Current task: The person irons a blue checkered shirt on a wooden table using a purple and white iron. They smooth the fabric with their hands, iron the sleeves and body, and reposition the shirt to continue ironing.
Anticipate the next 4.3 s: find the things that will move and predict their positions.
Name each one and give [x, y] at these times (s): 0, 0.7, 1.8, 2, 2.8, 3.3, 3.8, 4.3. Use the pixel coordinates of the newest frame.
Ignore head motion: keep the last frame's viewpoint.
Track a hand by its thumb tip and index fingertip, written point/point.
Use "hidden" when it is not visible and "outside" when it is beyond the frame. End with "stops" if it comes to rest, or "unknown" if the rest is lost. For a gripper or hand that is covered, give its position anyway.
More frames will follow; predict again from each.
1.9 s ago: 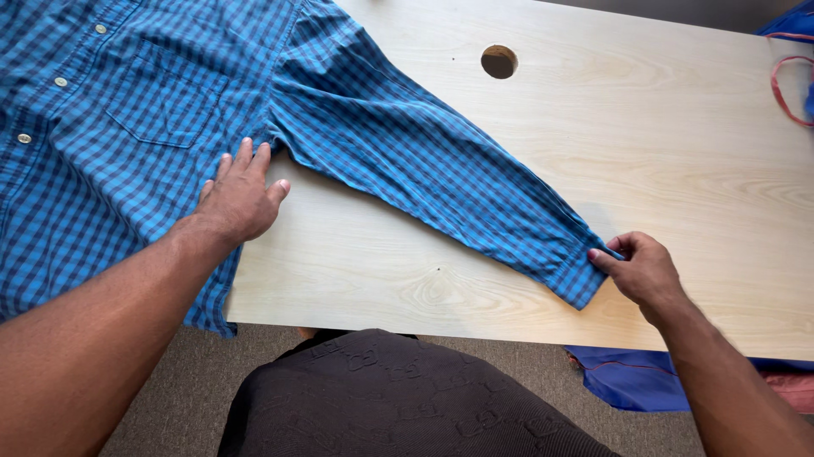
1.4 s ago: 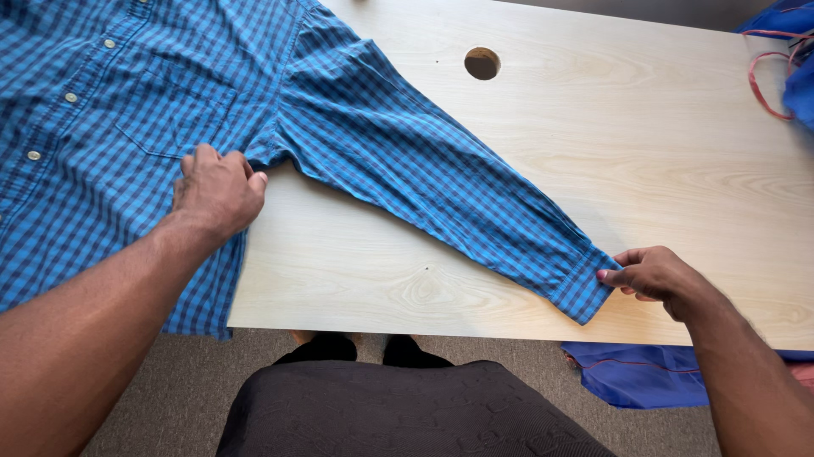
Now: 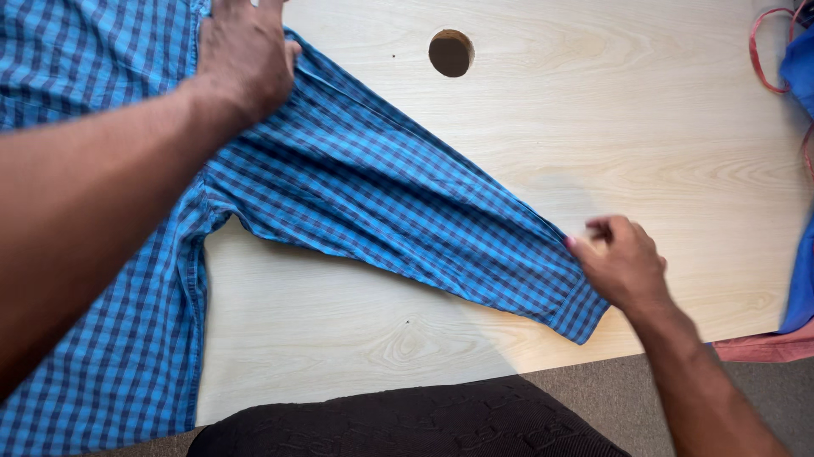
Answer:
blue checkered shirt: [121, 216] [50, 165] [88, 151] [91, 148] [51, 139] [35, 120] [12, 102] outside
left hand: [293, 49]/outside [338, 130]/[314, 74] [376, 193]/[371, 142] [345, 188]/[323, 132] [312, 189]/[256, 131] [148, 282]/[107, 227] [125, 326]/[131, 262] [77, 353]/[108, 268]
right hand: [569, 244]/[592, 231] [476, 221]/[519, 183] [423, 197]/[450, 151] [463, 218]/[499, 176] [480, 227]/[520, 185] [500, 244]/[537, 205] [513, 216]/[548, 166] [508, 230]/[516, 184]

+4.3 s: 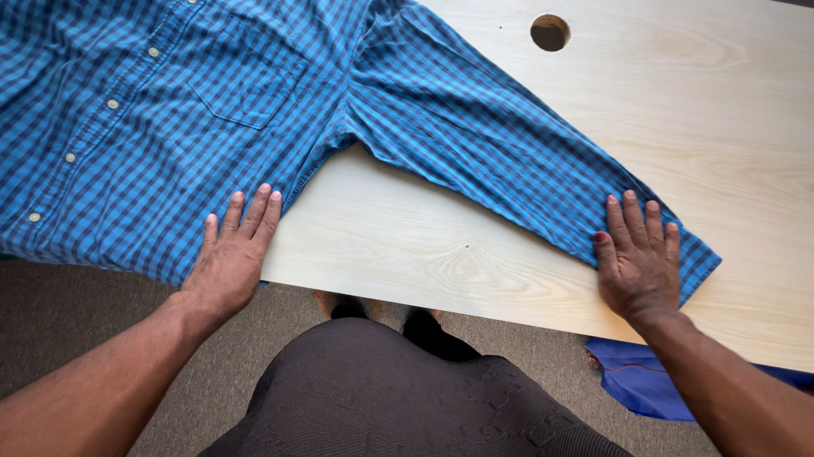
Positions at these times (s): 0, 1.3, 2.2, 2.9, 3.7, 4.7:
blue checkered shirt: [248, 76] [266, 87] [266, 53] stops
purple and white iron: hidden hidden hidden outside outside [11, 196]
left hand: [237, 253]/[277, 196] [308, 205]/[330, 159] [306, 217]/[300, 163] outside outside outside
right hand: [601, 237]/[614, 200] [640, 244]/[683, 211] [585, 209]/[639, 181] [280, 154]/[292, 104] [234, 145]/[243, 115] [128, 217]/[159, 228]

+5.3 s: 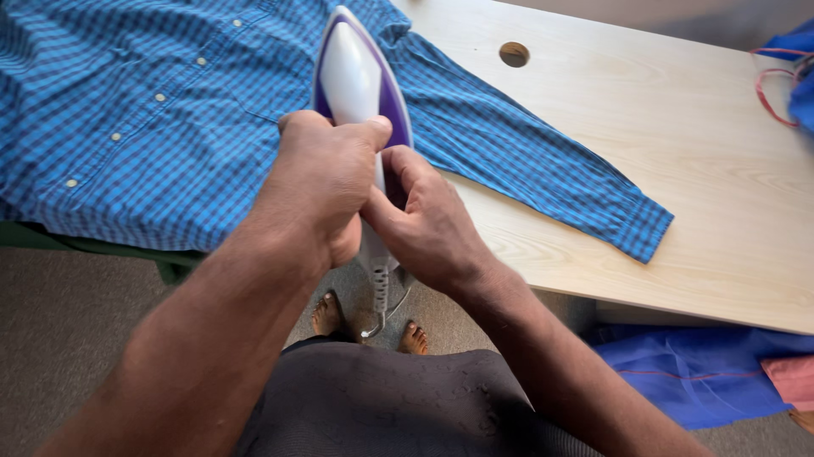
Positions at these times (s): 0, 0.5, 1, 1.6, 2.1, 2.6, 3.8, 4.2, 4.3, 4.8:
blue checkered shirt: [265, 102] [265, 102] [265, 102] [265, 102] [278, 161] [280, 146] [300, 106] [315, 101] stops
purple and white iron: [360, 121] [497, 148] [499, 135] [463, 108] [440, 111] [444, 109] [449, 131] [470, 132] [462, 120] [472, 98]
left hand: [382, 120]/[356, 139] [441, 116]/[428, 100] [349, 74]/[347, 60] [366, 77]/[374, 54] [363, 78]/[364, 81] [357, 70]/[348, 76] [385, 94]/[392, 85] [387, 84]/[386, 85] [394, 86]/[400, 82] [454, 232]/[452, 212]
right hand: [356, 187]/[369, 184] [505, 136]/[516, 135] [509, 117]/[519, 121] [474, 111]/[482, 110] [450, 117]/[459, 114] [446, 105]/[461, 115] [451, 108]/[469, 78] [473, 112]/[495, 81] [471, 102]/[494, 70] [478, 77]/[497, 74]

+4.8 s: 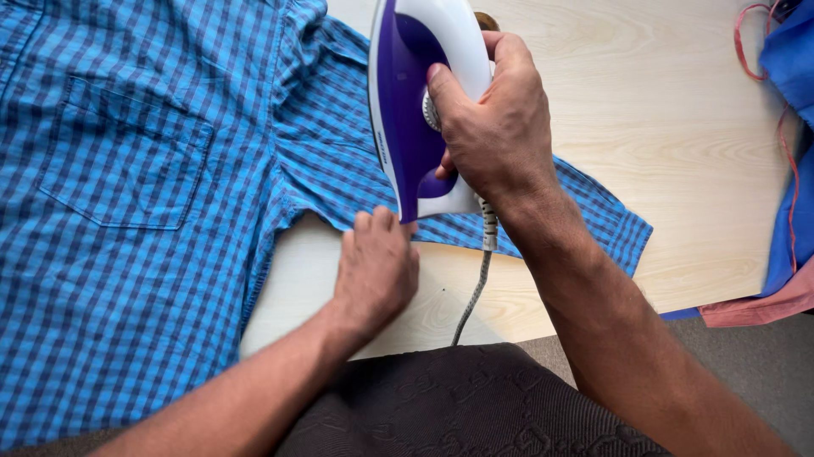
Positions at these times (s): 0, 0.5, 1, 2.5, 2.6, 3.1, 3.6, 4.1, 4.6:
blue checkered shirt: [127, 159] [127, 159] [127, 159] [296, 123] [300, 130] [311, 144] [384, 240] [269, 130] [259, 50]
purple and white iron: [426, 99] [466, 81] [535, 114] [279, 297] [275, 304] [251, 315] [253, 349] [152, 357] [110, 242]
left hand: [413, 252]/[406, 226] [440, 201]/[426, 172] [604, 174]/[489, 147] [348, 351]/[252, 340] [346, 355]/[251, 344] [330, 366]/[231, 359] [332, 394]/[231, 374] [243, 430]/[155, 363] [184, 356]/[141, 278]
right hand: [434, 69]/[461, 50] [464, 89]/[485, 81] [469, 264]/[532, 191] [609, 238]/[612, 244] [608, 241]/[612, 248] [586, 278]/[598, 285] [593, 219]/[609, 201] [365, 113]/[368, 47] outside

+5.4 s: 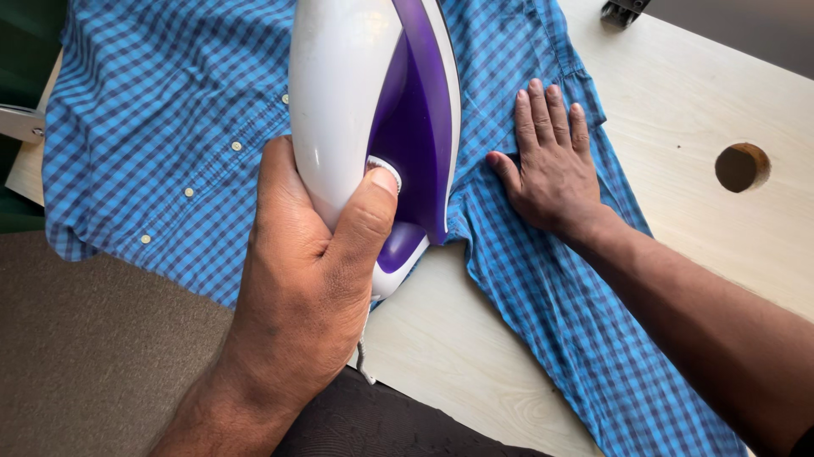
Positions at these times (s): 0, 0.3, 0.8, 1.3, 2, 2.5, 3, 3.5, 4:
blue checkered shirt: [464, 121] [468, 121] [463, 119] [463, 115] [354, 170] stops
purple and white iron: [374, 127] [371, 131] [357, 145] [349, 162] [393, 182] [515, 257] [526, 306] [497, 361] [491, 383]
left hand: [379, 180]/[358, 163] [379, 186]/[360, 165] [364, 207]/[347, 179] [351, 215]/[344, 193] [400, 251]/[383, 215] [509, 317]/[485, 256] [517, 415]/[490, 360] [514, 456]/[474, 399] [516, 452]/[477, 407]
right hand: [491, 153]/[526, 92] [520, 173]/[561, 120] [535, 245]/[571, 196] [494, 144]/[527, 92] [544, 185]/[552, 165] [608, 370]/[630, 350] [643, 411]/[737, 397] [676, 402]/[758, 384] [681, 393]/[755, 371]

